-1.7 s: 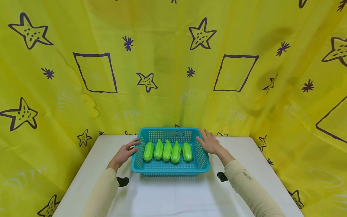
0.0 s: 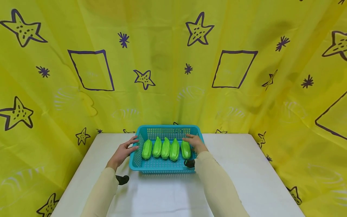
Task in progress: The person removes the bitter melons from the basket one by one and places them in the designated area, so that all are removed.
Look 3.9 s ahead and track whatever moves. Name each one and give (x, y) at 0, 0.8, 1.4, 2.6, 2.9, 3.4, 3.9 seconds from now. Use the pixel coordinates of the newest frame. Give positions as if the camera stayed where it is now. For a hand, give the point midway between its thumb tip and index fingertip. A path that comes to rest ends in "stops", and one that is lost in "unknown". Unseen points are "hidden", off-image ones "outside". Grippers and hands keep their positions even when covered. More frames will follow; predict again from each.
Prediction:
green toy bitter melon: (186, 150) (186, 150) (185, 150) (185, 145) (186, 143) (189, 137) (193, 132)
right hand: (187, 138) (185, 146) (185, 146) (184, 140) (185, 138) (188, 132) (193, 128)

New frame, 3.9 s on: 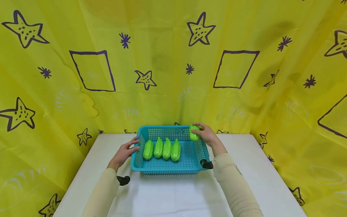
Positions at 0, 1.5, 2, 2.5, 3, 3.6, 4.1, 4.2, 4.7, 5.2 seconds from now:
green toy bitter melon: (194, 133) (215, 136) (216, 139) (216, 143) (215, 150) (214, 153) stops
right hand: (195, 128) (216, 133) (218, 135) (217, 139) (216, 146) (215, 149) stops

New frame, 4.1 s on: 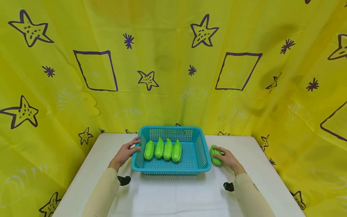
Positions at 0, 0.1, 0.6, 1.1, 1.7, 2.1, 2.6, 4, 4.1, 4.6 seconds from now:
right hand: (216, 152) (216, 152) (216, 152) (217, 151) (216, 150) (217, 146) (215, 139) (200, 121) (199, 122) (192, 128)

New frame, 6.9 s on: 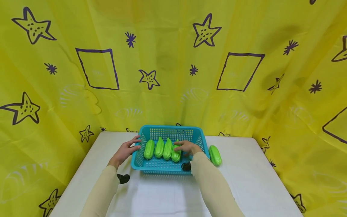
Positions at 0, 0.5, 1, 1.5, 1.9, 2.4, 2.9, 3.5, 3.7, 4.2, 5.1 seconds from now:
green toy bitter melon: (176, 152) (178, 151) (180, 151) (182, 150) (183, 148) (184, 142) (186, 137) (194, 131) (199, 131) (213, 137) (228, 147)
right hand: (176, 147) (177, 148) (179, 148) (181, 148) (182, 145) (182, 139) (185, 134) (195, 126) (199, 127) (213, 133) (228, 144)

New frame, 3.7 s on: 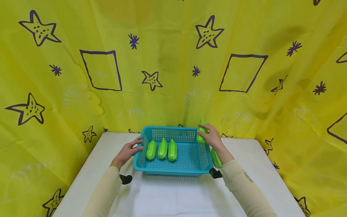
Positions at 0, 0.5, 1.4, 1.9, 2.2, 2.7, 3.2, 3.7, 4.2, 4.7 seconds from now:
green toy bitter melon: (202, 132) (215, 138) (230, 149) (229, 153) (228, 155) stops
right hand: (201, 128) (215, 134) (231, 145) (229, 150) (227, 152) (226, 153) (226, 153) (227, 152) (230, 137) (222, 126)

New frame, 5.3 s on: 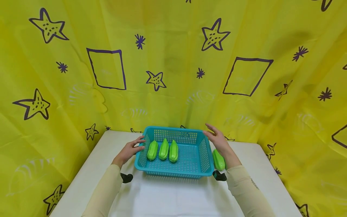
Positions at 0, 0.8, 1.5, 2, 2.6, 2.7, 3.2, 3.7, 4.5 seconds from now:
green toy bitter melon: (173, 152) (173, 152) (173, 152) (173, 152) (173, 152) (173, 152) (173, 152) (176, 150) (185, 138)
right hand: (208, 128) (190, 132) (179, 139) (176, 142) (172, 148) (173, 148) (173, 149) (175, 146) (183, 134)

